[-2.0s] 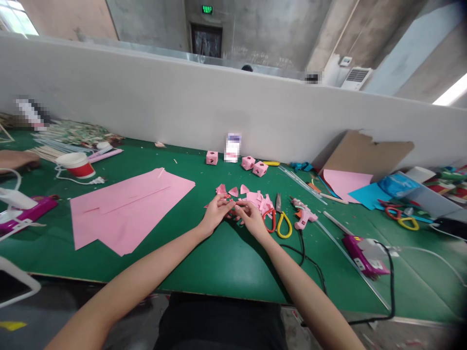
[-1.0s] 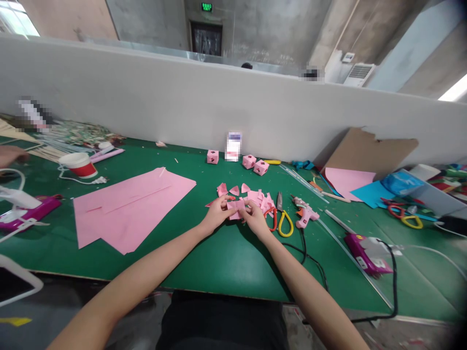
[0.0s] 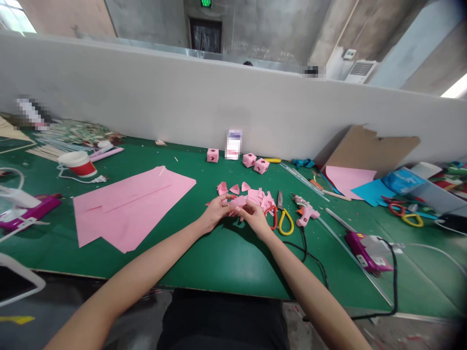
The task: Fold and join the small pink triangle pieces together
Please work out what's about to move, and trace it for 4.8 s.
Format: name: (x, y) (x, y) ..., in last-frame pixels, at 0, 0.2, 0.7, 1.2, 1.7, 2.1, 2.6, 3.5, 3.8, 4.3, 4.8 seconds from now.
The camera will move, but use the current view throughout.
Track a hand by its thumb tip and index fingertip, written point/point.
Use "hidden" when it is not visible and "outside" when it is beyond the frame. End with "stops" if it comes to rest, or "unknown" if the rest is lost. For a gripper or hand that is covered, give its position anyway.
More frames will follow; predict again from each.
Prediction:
right hand: (235, 208)/(234, 207) (237, 206)/(238, 210) (241, 204)/(239, 208) (240, 204)/(239, 205) (240, 204)/(239, 208) (237, 207)/(238, 209) (237, 207)/(237, 210) (236, 207)/(239, 212) (239, 204)/(238, 206) stops

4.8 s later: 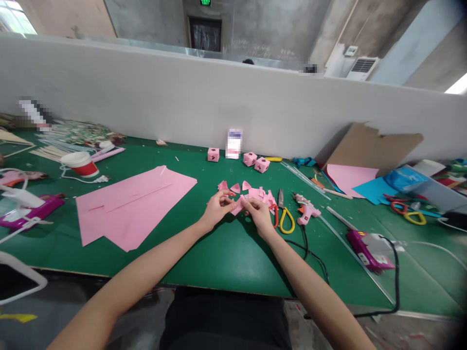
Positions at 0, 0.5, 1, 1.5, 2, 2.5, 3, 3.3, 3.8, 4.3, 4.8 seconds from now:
small folded pink paper piece: (237, 206) (237, 205) (236, 203) (236, 201) (236, 200) (235, 199) (234, 199) (237, 201) (238, 200) (237, 198) (235, 197)
left hand: (239, 204)/(233, 196) (238, 203)/(231, 194) (237, 200)/(227, 189) (235, 198)/(226, 188) (235, 199)/(226, 189) (234, 198)/(225, 190) (234, 198)/(226, 190) (236, 200)/(229, 190) (236, 195)/(240, 195) (237, 198)/(234, 191) (233, 193)/(233, 192)
right hand: (243, 200)/(241, 204) (238, 205)/(240, 210) (237, 204)/(237, 209) (235, 206)/(234, 208) (235, 205)/(236, 210) (236, 206)/(237, 210) (236, 206)/(237, 210) (234, 208)/(235, 213) (237, 208)/(236, 212) (235, 207)/(232, 205) (238, 203)/(236, 206)

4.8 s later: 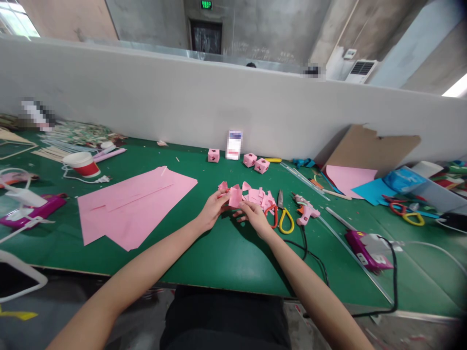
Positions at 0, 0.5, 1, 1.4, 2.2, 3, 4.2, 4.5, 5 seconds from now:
small folded pink paper piece: (235, 197) (237, 199) (240, 209) (234, 204) stops
left hand: (233, 193)/(233, 192) (236, 199)/(232, 193) (237, 207)/(236, 195) (236, 202)/(230, 191) (236, 201)/(230, 190) (239, 203)/(235, 196) (238, 203)/(233, 194) (237, 203)/(232, 195) (235, 199)/(232, 195)
right hand: (238, 203)/(236, 207) (239, 203)/(237, 209) (246, 198)/(239, 198) (241, 203)/(240, 201) (238, 207)/(237, 204) stops

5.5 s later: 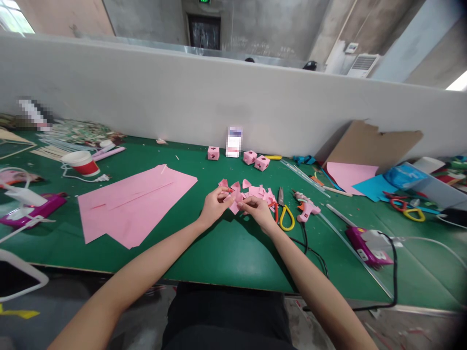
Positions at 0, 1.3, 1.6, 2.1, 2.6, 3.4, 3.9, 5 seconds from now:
left hand: (235, 198)/(231, 194) (236, 201)/(231, 191) (235, 199)/(229, 191) (235, 198)/(228, 190) (235, 199)/(229, 191) (238, 207)/(236, 195) stops

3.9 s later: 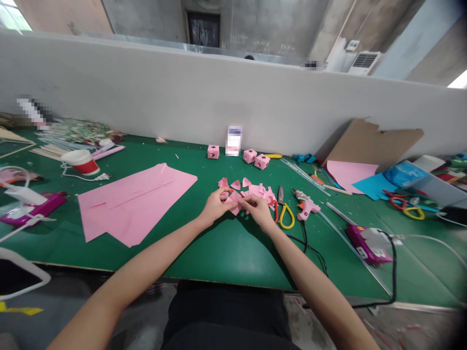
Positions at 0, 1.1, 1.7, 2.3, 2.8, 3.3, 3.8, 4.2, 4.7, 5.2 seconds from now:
small folded pink paper piece: (234, 202) (234, 204) (234, 202) (231, 197) (231, 197) (233, 201) (233, 199) (229, 194) (231, 194) (234, 196)
right hand: (239, 201)/(240, 204) (243, 199)/(243, 207) (241, 199)/(242, 206) (239, 201)/(240, 210) (238, 202)/(239, 208) (241, 199)/(241, 204) (242, 200)/(240, 191) (241, 199)/(236, 195) (239, 200)/(240, 197) (241, 198)/(240, 198)

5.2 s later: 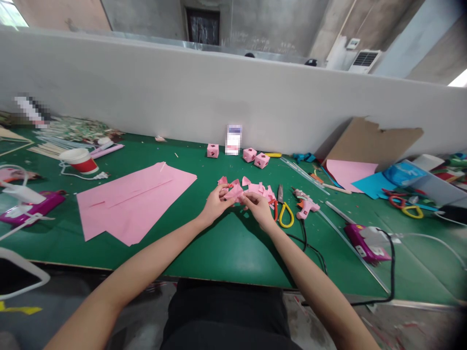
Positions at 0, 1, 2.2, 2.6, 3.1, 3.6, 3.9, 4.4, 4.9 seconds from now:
right hand: (241, 197)/(239, 197) (240, 198)/(241, 201) (242, 197)/(241, 200) (239, 200)/(239, 204) stops

